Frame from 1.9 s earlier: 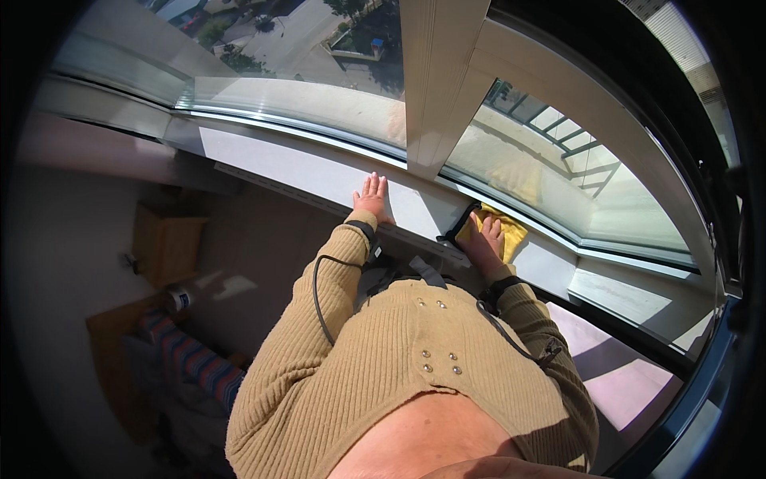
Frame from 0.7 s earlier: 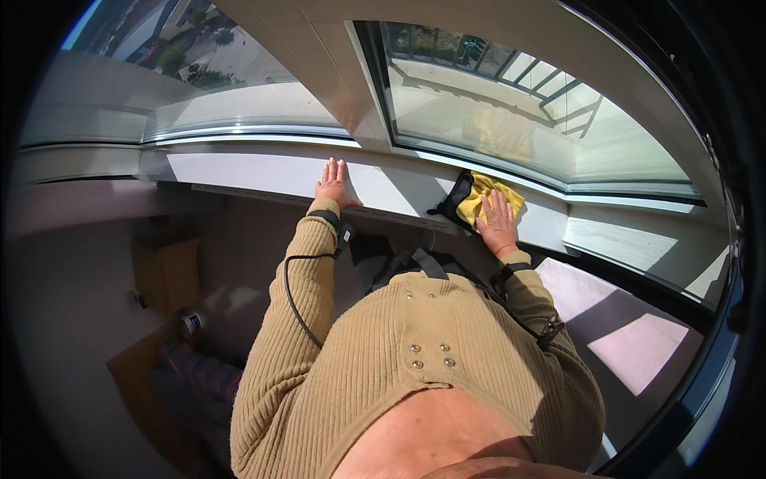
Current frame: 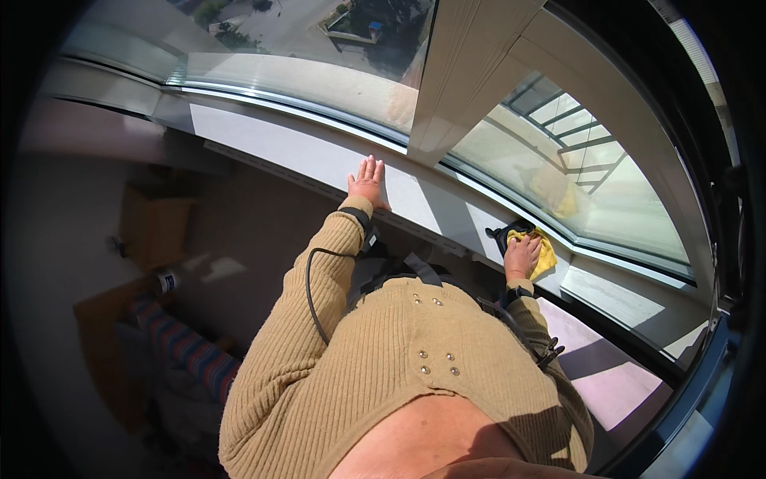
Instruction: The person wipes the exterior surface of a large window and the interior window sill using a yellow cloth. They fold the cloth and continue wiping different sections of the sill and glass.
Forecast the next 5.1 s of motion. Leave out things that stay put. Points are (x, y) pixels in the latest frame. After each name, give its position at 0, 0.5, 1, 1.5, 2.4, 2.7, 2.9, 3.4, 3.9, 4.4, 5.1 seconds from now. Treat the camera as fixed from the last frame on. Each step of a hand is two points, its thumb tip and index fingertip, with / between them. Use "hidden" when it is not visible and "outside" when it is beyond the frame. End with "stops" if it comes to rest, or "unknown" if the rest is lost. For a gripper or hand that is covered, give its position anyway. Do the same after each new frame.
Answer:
yellow and black cloth: (525, 249) (448, 211) (447, 211) (451, 217) (446, 205) (439, 201) (481, 226) (553, 262) (547, 259) (457, 206) (364, 156)
right hand: (512, 240)/(527, 236) (426, 226)/(431, 198) (437, 243)/(444, 210) (463, 240)/(450, 221) (443, 233)/(434, 207) (445, 228)/(433, 206) (486, 253)/(480, 230) (545, 286)/(556, 266) (532, 277)/(545, 254) (450, 237)/(444, 205) (365, 187)/(352, 158)

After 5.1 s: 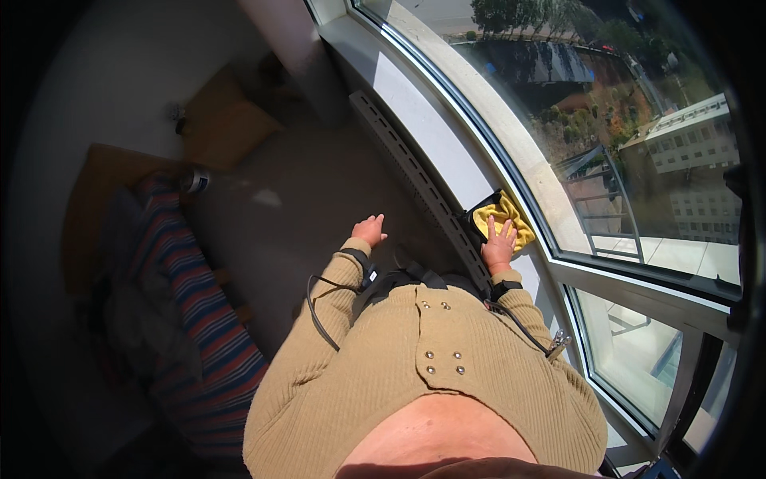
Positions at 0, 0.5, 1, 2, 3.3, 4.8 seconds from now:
yellow and black cloth: (500, 222) (500, 218) (490, 211) (483, 207) (474, 191) (461, 165)
left hand: (385, 238)/(380, 217) (348, 318)/(335, 313) (358, 286)/(361, 283) (423, 180)/(424, 149) (387, 125)/(390, 96) (393, 130)/(393, 102)
right hand: (483, 245)/(490, 216) (483, 240)/(490, 210) (475, 236)/(481, 209) (476, 221)/(475, 201) (464, 206)/(466, 186) (444, 174)/(449, 157)

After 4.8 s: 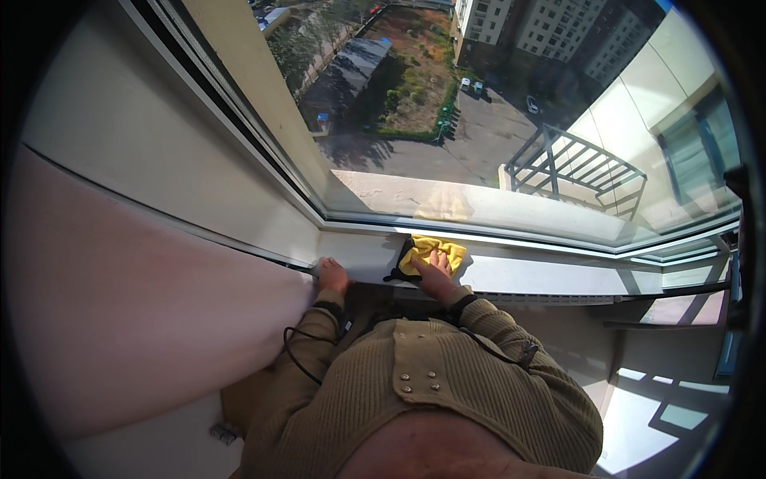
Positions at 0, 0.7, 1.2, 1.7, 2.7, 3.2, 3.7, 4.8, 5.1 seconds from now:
yellow and black cloth: (429, 257) (488, 262) (418, 259) (493, 266) (424, 264) (422, 266) (372, 265) (353, 259) (370, 263)
left hand: (354, 281)/(331, 260) (356, 280)/(332, 257) (356, 282)/(333, 259) (358, 281)/(332, 258) (404, 257)/(400, 264) (404, 258)/(399, 252) (339, 264)/(321, 253) (374, 268)/(347, 240) (394, 271)/(366, 240)
right hand: (424, 277)/(414, 261) (480, 279)/(478, 261) (418, 279)/(406, 264) (489, 284)/(485, 266) (429, 291)/(429, 271) (437, 284)/(436, 272) (443, 284)/(442, 272) (451, 290)/(447, 271) (451, 288)/(445, 270)

